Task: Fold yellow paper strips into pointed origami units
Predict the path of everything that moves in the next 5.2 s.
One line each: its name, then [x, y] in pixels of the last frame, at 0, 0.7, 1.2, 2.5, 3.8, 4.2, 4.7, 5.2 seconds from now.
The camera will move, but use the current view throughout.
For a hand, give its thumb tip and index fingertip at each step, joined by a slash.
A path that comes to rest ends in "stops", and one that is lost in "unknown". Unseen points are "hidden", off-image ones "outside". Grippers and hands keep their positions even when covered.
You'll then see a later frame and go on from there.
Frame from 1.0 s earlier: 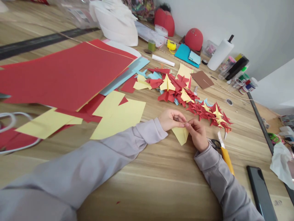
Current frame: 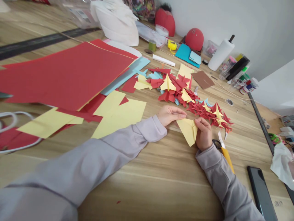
folded yellow paper: [188, 130] [181, 135] [185, 134] [183, 128] [180, 131] [180, 130] stops
left hand: [188, 118]/[186, 115] [189, 127]/[187, 119] [189, 128]/[187, 121] [188, 126]/[187, 119] [189, 122]/[186, 119] [188, 119]/[187, 116] stops
right hand: [195, 120]/[197, 126] [186, 125]/[188, 131] [187, 122]/[189, 129] [190, 122]/[190, 124] [183, 127]/[182, 129] [186, 123]/[182, 127] stops

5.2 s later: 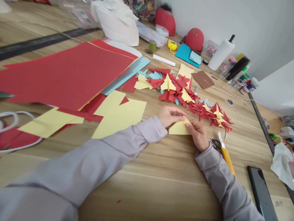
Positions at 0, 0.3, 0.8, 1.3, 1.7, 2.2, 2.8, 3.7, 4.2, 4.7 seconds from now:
folded yellow paper: [180, 128] [181, 127] [181, 130] [181, 129] [181, 130] [183, 134] [182, 131] stops
left hand: [188, 119]/[186, 115] [188, 120]/[187, 115] [189, 126]/[187, 119] [188, 124]/[186, 118] [188, 125]/[185, 119] [189, 128]/[187, 123] [188, 122]/[185, 120] [188, 123]/[183, 118] [188, 122]/[186, 116] [189, 121]/[185, 116]
right hand: [186, 124]/[182, 126] [188, 122]/[183, 126] [187, 124]/[186, 131] [187, 124]/[184, 130] [187, 124]/[186, 130] [187, 126]/[187, 130] [185, 126]/[186, 124] stops

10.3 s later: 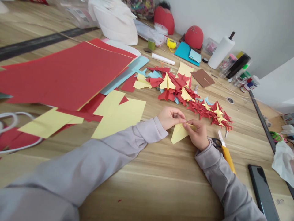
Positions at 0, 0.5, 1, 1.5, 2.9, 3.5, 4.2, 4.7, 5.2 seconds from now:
folded yellow paper: [180, 133] [179, 133] [179, 133] [179, 133] [183, 126] [181, 126] [182, 127] [179, 133] [180, 131]
left hand: [188, 123]/[185, 119] [187, 123]/[184, 118] [189, 122]/[186, 119] [188, 123]/[185, 118] [186, 115]/[183, 111] [187, 114]/[184, 112] [187, 113]/[186, 112] [188, 120]/[187, 116] [189, 116]/[185, 115]
right hand: [183, 124]/[183, 127] [182, 125]/[182, 128] [183, 125]/[182, 127] [183, 125]/[182, 127] [185, 119]/[189, 124] [185, 118]/[185, 123] [185, 120]/[185, 125] [182, 124]/[182, 130] [183, 123]/[183, 128]

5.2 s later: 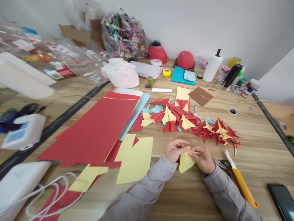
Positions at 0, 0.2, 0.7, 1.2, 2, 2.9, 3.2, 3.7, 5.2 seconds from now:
folded yellow paper: [187, 162] [187, 158] [187, 155] [187, 157] [187, 157] [189, 148] [196, 139] [194, 140] [191, 138]
left hand: [192, 147]/[189, 145] [191, 145]/[188, 142] [190, 145]/[187, 142] [191, 146]/[188, 144] [192, 146]/[191, 141] [187, 139]/[185, 137] [189, 142]/[187, 139] [189, 141]/[186, 140] [192, 147]/[191, 144]
right hand: [188, 153]/[189, 157] [190, 150]/[190, 154] [190, 149]/[191, 152] [190, 148]/[191, 153] [190, 149]/[195, 156] [187, 154]/[188, 147] [195, 145]/[194, 140] [191, 147]/[191, 141] [195, 143]/[197, 139]

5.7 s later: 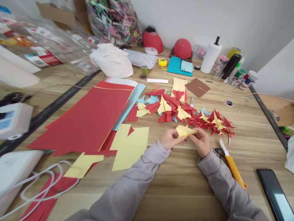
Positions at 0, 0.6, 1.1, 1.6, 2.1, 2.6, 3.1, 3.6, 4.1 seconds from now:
right hand: [189, 135]/[191, 132] [190, 133]/[192, 125] [189, 132]/[189, 140] [188, 132]/[189, 140] [188, 132]/[188, 139] [188, 133]/[188, 140] [189, 132]/[187, 134] [189, 132]/[190, 139] [187, 134]/[186, 131]

